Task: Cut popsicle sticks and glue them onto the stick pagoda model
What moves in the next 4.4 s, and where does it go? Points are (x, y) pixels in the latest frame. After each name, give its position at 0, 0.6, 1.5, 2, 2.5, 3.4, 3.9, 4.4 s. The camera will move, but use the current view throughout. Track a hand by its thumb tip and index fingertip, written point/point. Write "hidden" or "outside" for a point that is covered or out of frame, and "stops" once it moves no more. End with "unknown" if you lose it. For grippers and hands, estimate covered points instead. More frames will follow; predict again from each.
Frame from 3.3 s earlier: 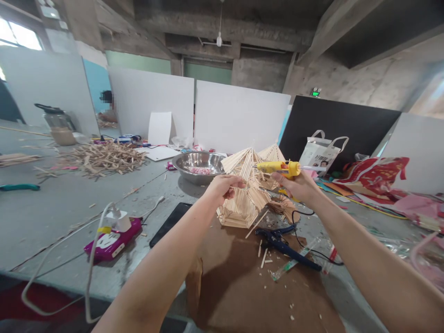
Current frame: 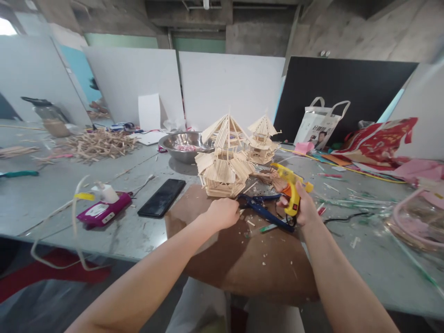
yellow hot glue gun: (291, 185) (284, 189) (285, 187) (285, 187) (286, 187) (295, 183) (294, 183) (306, 182)
thin wooden stick: hidden (238, 196) (215, 139) (215, 138) (207, 146) (241, 222) stops
left hand: (236, 214)/(234, 215) (224, 204)/(217, 214) (210, 148)/(209, 156) (212, 146)/(211, 155) (200, 157)/(199, 165) (233, 204)/(229, 206) (234, 205)/(235, 207) unknown
right hand: (298, 183)/(287, 188) (288, 185)/(279, 190) (290, 186)/(280, 190) (289, 186)/(279, 190) (291, 186)/(281, 189) (301, 182)/(291, 185) (301, 181)/(292, 185) (313, 181)/(303, 183)

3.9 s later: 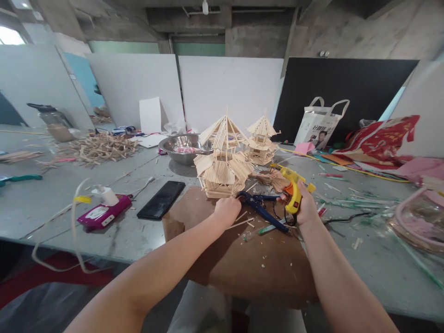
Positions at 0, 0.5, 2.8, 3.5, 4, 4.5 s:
yellow hot glue gun: (293, 184) (306, 182) (300, 182) (299, 183) (296, 184) (294, 186)
thin wooden stick: (247, 190) (247, 190) (247, 190) (238, 198) (216, 210) (197, 169)
right hand: (300, 181)/(291, 185) (312, 181)/(302, 183) (307, 181)/(297, 185) (305, 183)/(296, 184) (302, 184)/(294, 186) (299, 185)/(292, 186)

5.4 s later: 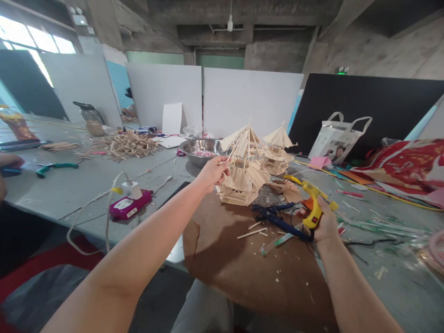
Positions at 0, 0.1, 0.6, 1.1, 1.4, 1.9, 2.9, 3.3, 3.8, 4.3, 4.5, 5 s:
yellow hot glue gun: (313, 199) (313, 199) (313, 199) (315, 198) (315, 198) (315, 198) (315, 198) (316, 198) (317, 198) (320, 194) (320, 192) (315, 177)
thin wooden stick: (235, 148) (235, 148) (237, 148) (239, 146) (240, 147) (240, 146) (240, 146) (241, 146) (240, 147) (251, 157) (274, 190) (268, 194)
left hand: (230, 162)/(231, 162) (231, 162)/(232, 162) (233, 160)/(236, 161) (234, 158)/(238, 161) (234, 156)/(240, 161) (234, 156)/(239, 163) (234, 156)/(236, 163) (233, 155)/(235, 163) (233, 156)/(234, 163) (245, 173)/(243, 184) (262, 201)/(258, 214) (259, 204)/(254, 216)
right hand: (319, 199)/(310, 200) (319, 198)/(310, 200) (319, 199)/(310, 200) (319, 198)/(310, 199) (319, 198)/(310, 200) (319, 198)/(310, 200) (320, 198)/(311, 199) (319, 198)/(311, 198) (319, 198)/(310, 198) (324, 194)/(312, 197) (326, 193)/(309, 196) (306, 187)/(309, 191)

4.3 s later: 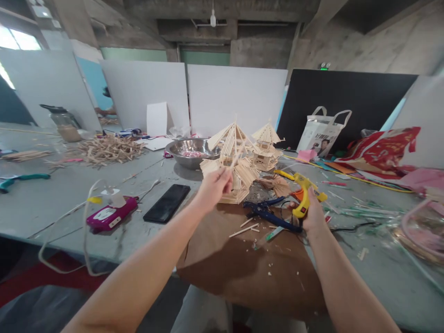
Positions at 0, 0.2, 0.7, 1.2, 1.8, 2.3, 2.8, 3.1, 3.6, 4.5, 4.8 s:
yellow hot glue gun: (302, 189) (302, 188) (301, 176) (294, 164) (289, 186) stops
dark blue cutting pliers: (266, 212) (266, 212) (266, 212) (266, 212) (265, 210) (274, 198) (290, 187) (284, 191) (279, 196) (266, 206) (262, 209)
thin wooden stick: (237, 156) (262, 187) (257, 191) (257, 193) (255, 191) (255, 191) (250, 187) (251, 187) (268, 200) (255, 187) (261, 194)
left hand: (232, 172)/(231, 184) (251, 199)/(248, 212) (248, 202)/(245, 215) (247, 203)/(243, 216) (247, 201)/(244, 213) (246, 201)/(244, 213) (242, 200)/(245, 209) (243, 200)/(243, 211) (254, 210)/(251, 221) (246, 200)/(245, 214) (249, 207)/(248, 219)
right hand: (310, 188)/(299, 191) (312, 187)/(297, 190) (293, 182)/(297, 185) (297, 170)/(302, 173) (269, 209)/(275, 208) (274, 205)/(276, 197) (284, 202)/(286, 206) (279, 206)/(276, 201) (278, 212)/(267, 200) (272, 219)/(265, 200) (269, 223)/(262, 203)

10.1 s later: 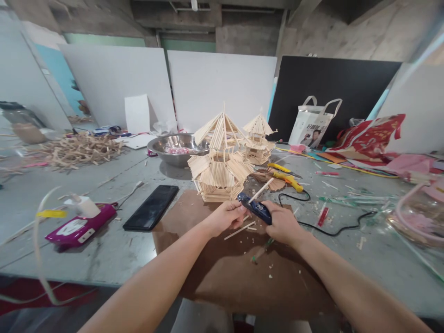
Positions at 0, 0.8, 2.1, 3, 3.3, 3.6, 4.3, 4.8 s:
left hand: (247, 208)/(245, 219) (249, 208)/(249, 218) (248, 205)/(251, 209) (247, 210)/(247, 220) (250, 206)/(251, 214) (250, 205)/(250, 214) (248, 203)/(247, 215) (246, 207)/(243, 215)
right hand: (266, 223)/(258, 207) (266, 221)/(258, 200) (265, 220)/(259, 200) (261, 224)/(256, 207) (264, 220)/(259, 207) (267, 220)/(257, 198) (264, 214)/(264, 195) (258, 214)/(259, 201)

